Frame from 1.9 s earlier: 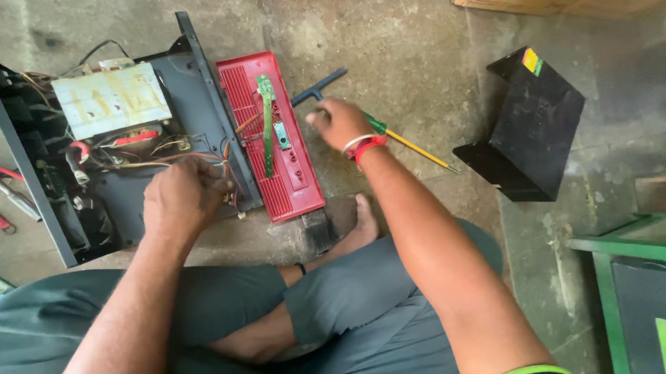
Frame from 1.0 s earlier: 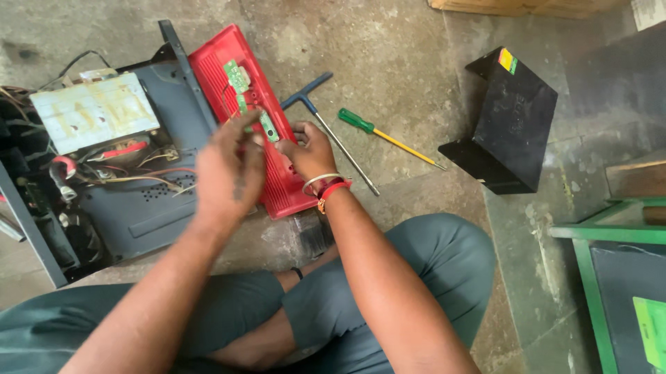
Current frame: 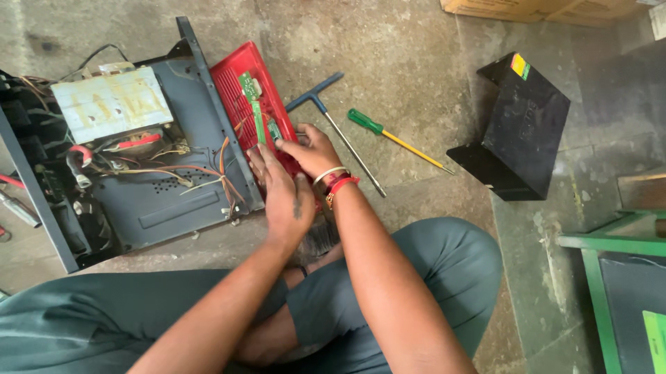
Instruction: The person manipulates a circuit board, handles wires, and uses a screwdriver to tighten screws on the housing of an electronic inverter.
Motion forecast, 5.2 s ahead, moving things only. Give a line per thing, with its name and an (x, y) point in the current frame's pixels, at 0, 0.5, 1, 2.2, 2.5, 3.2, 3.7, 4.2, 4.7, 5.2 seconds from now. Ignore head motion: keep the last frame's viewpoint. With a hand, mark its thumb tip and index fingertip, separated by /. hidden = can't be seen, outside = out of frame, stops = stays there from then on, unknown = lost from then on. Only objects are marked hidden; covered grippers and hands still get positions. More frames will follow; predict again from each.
long narrow green circuit board: (260, 130) (269, 137) (271, 134) (292, 135) (290, 133) (265, 130) (250, 131) (240, 132) (243, 132) (256, 132)
left hand: (301, 179)/(261, 150) (284, 165)/(263, 144) (282, 165)/(264, 140) (283, 165)/(271, 139) (284, 165)/(271, 138) (278, 166)/(265, 138) stops
right hand: (281, 143)/(287, 130) (280, 131)/(283, 125) (284, 135)/(283, 127) (287, 136)/(285, 131) (288, 135)/(285, 131) (281, 133)/(282, 131) (279, 134)/(282, 130) (279, 132)/(280, 129) (281, 133)/(283, 128) (284, 128)/(288, 128)

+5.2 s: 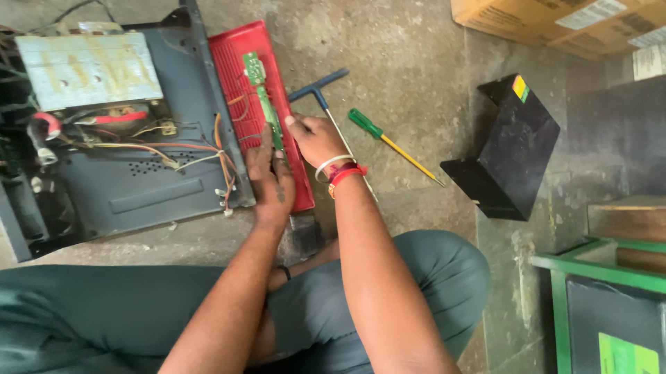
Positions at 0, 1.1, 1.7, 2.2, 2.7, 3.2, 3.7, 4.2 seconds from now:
right hand: (288, 119)/(290, 119) (349, 149)/(351, 143) (332, 171)/(332, 160) (302, 171)/(299, 165) (298, 168)/(297, 161) (296, 174)/(298, 173) (298, 180)/(295, 171) (296, 181)/(294, 171)

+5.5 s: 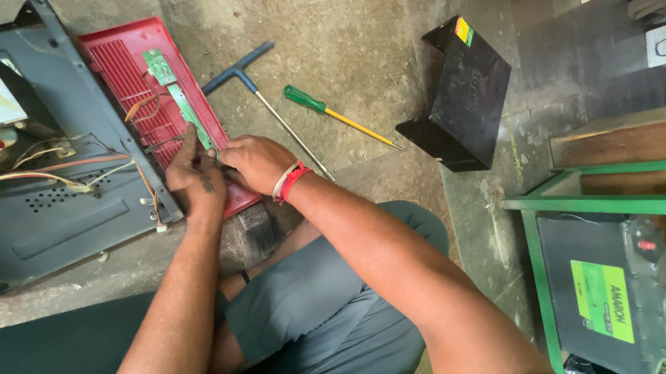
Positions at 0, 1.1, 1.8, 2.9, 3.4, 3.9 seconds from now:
right hand: (230, 170)/(222, 163) (229, 169)/(223, 161) (283, 136)/(293, 129) (251, 122)/(252, 115) (184, 88)/(179, 80) (184, 93)/(181, 89)

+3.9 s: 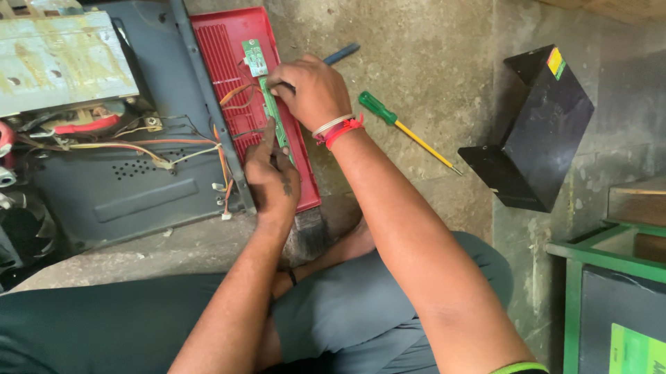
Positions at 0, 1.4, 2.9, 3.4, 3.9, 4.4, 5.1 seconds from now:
screwdriver with green handle and yellow shaft: (410, 133) (410, 133) (410, 133) (410, 133) (410, 133) (410, 133) (406, 104)
right hand: (275, 88)/(274, 84) (270, 92)/(274, 85) (273, 93)/(279, 87) (270, 91)/(279, 86) (267, 92)/(277, 85) (260, 89)/(277, 85) (358, 74)/(367, 52)

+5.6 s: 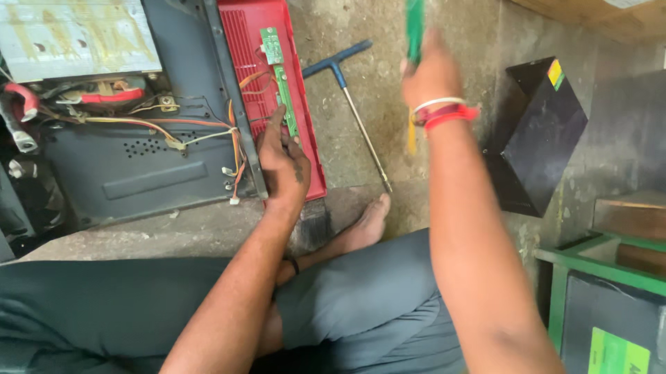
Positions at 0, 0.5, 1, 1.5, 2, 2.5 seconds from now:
screwdriver with green handle and yellow shaft: (413, 73) (415, 22) (383, 26) (383, 24) (379, 23) (392, 9)
right hand: (408, 60)/(430, 31) (429, 9)/outside (383, 14)/outside (385, 14)/outside (365, 2)/outside outside/(432, 9)

